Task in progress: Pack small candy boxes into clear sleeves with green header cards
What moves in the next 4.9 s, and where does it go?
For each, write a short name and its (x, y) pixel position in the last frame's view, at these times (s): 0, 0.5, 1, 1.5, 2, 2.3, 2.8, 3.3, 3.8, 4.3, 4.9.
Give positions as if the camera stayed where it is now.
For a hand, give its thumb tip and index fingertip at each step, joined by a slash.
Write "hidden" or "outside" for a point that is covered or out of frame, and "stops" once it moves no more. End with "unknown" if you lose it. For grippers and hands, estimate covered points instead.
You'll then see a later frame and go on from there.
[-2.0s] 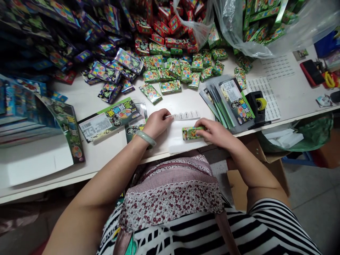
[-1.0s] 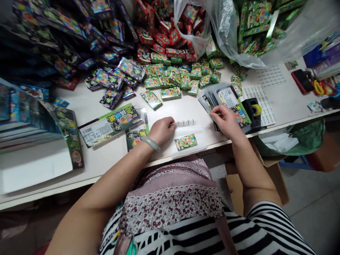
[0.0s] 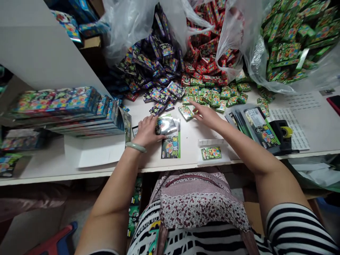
clear sleeve with green header card: (162, 126) (150, 130) (153, 129) (153, 129) (160, 125) (164, 127) (166, 128) (164, 126) (169, 126) (165, 124) (157, 122)
green candy box: (186, 112) (185, 113) (185, 128) (187, 138) (190, 119) (189, 116) (190, 125) (189, 121) (188, 122) hidden hidden
small clear sticker: (186, 100) (186, 104) (185, 109) (184, 116) (184, 109) (184, 105) (184, 108) (179, 106) (174, 104) hidden hidden
left hand: (166, 136)/(159, 116) (172, 123)/(168, 114) (181, 132)/(184, 126) (177, 142)/(182, 137) (163, 136)/(158, 116) (165, 140)/(161, 114) (168, 142)/(163, 116) (166, 142)/(163, 114) (170, 141)/(166, 114) (167, 138)/(160, 114) (160, 135)/(151, 112)
right hand: (196, 116)/(190, 102) (187, 113)/(188, 97) (188, 137)/(202, 101) (189, 150)/(183, 118) (190, 131)/(189, 103) (191, 128)/(186, 101) (194, 137)/(182, 111) (194, 132)/(179, 107) (189, 133)/(172, 106) (197, 103)/(197, 86) (206, 74)/(206, 65)

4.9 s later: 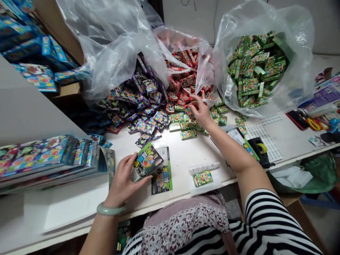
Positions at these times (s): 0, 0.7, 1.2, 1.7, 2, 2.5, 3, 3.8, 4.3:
clear sleeve with green header card: (146, 161) (155, 162) (154, 163) (156, 165) (158, 166) (160, 167) (153, 165) (161, 164) (153, 162)
red candy box: hidden (186, 147) (187, 141) (180, 155) (180, 160) (180, 159) (179, 161) (176, 158) hidden
small clear sticker: hidden hidden hidden (173, 140) (171, 148) (170, 148) (169, 147) (162, 143) hidden
left hand: (149, 173)/(139, 152) (158, 175)/(148, 152) (158, 175)/(149, 151) (159, 179)/(152, 153) (159, 180)/(153, 155) (162, 181)/(157, 155) (155, 178)/(147, 153) (164, 179)/(156, 153) (159, 175)/(146, 153)
right hand: (189, 107)/(188, 98) (187, 143)/(185, 131) (186, 156)/(182, 134) (186, 166)/(171, 146) (189, 166)/(171, 152) (188, 164)/(171, 150) (187, 170)/(168, 154) (179, 168)/(163, 145) (174, 132)/(169, 118)

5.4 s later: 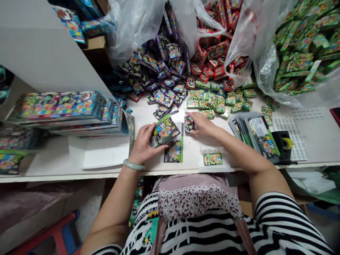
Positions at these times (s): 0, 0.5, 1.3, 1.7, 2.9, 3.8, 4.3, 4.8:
clear sleeve with green header card: (164, 132) (169, 134) (173, 136) (173, 137) (151, 154) (156, 141) (166, 137) (170, 137)
purple candy box: (189, 124) (195, 115) (191, 131) (193, 132) hidden hidden hidden hidden
blue candy box: hidden hidden hidden hidden hidden (193, 121) (194, 128) (194, 136)
left hand: (167, 145)/(157, 122) (171, 148)/(164, 124) (174, 150)/(169, 125) (174, 151)/(169, 126) (157, 169)/(140, 141) (162, 154)/(148, 130) (168, 151)/(160, 127) (172, 150)/(165, 126)
right hand: (192, 131)/(185, 111) (193, 132)/(188, 103) (196, 136)/(181, 122) (197, 141)/(184, 124) unknown

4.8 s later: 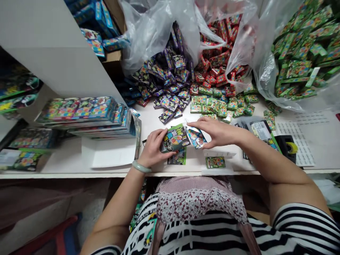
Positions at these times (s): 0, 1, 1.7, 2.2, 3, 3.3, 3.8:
clear sleeve with green header card: (173, 139) (176, 141) (182, 146) (177, 153) stops
blue candy box: (196, 137) (190, 137) (182, 130) (175, 136) stops
small clear sticker: hidden (176, 122) (180, 115) hidden hidden hidden hidden
left hand: (175, 151)/(169, 128) (178, 155)/(172, 131) (181, 144)/(170, 131) (170, 147)/(164, 134) (166, 139)/(171, 137) (166, 138)/(171, 137) (170, 139)/(169, 131)
right hand: (202, 145)/(185, 125) (195, 143)/(174, 127) (188, 134)/(178, 120) (185, 139)/(190, 121) (189, 137)/(192, 122) (189, 137)/(192, 125) (187, 137)/(190, 118)

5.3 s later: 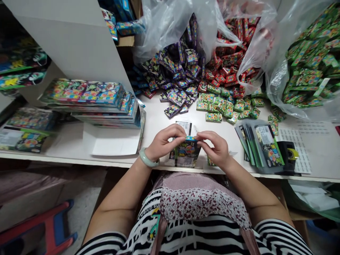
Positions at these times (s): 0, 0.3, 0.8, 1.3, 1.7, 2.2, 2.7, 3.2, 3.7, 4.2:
clear sleeve with green header card: (187, 152) (187, 151) (188, 151) (187, 150) (187, 149) (182, 151) (89, 93) (84, 88) stops
clear sleeve with green header card: (184, 127) (184, 127) (184, 127) (184, 127) (184, 127) (184, 127) (184, 127) (184, 127) (181, 141) (186, 142)
blue candy box: (190, 139) (189, 136) (193, 134) (189, 136) (186, 138) (183, 140) (115, 96) (112, 92) stops
left hand: (185, 139)/(185, 141) (185, 140)/(185, 137) (186, 137)/(186, 135) (185, 134)/(185, 135) (190, 136)/(185, 134) (174, 153)/(176, 142) (99, 106)/(105, 90) (154, 133)/(151, 121) (178, 147)/(172, 136) (177, 144)/(171, 136)
right hand: (199, 144)/(195, 135) (200, 143)/(197, 134) (198, 134)/(198, 131) (186, 131)/(191, 134) (186, 131)/(191, 133) (192, 131)/(191, 127) (190, 141)/(191, 139) (188, 134)/(184, 129) (182, 130)/(184, 119) (184, 124)/(186, 118)

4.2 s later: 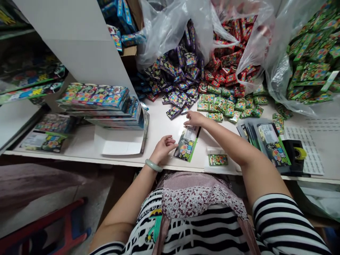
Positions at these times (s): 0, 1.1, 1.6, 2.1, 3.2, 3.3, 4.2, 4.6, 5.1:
clear sleeve with green header card: (188, 142) (189, 129) (184, 128) (185, 138) (191, 158) (191, 160) (185, 162) (188, 162) (190, 157)
left hand: (178, 144)/(172, 137) (180, 132)/(183, 125) (179, 128)/(180, 124) (176, 135)/(174, 127) (182, 138)/(182, 135) (182, 137)/(182, 136) (181, 139)/(178, 142) (182, 144)/(182, 140) (184, 139)/(181, 137)
right hand: (185, 124)/(187, 119) (188, 126)/(188, 127) (191, 133)/(194, 131) (191, 151)/(196, 150) (201, 138)/(200, 136) (202, 136)/(202, 137) (192, 140)/(195, 140) (196, 146)/(197, 144) (215, 139)/(214, 133)

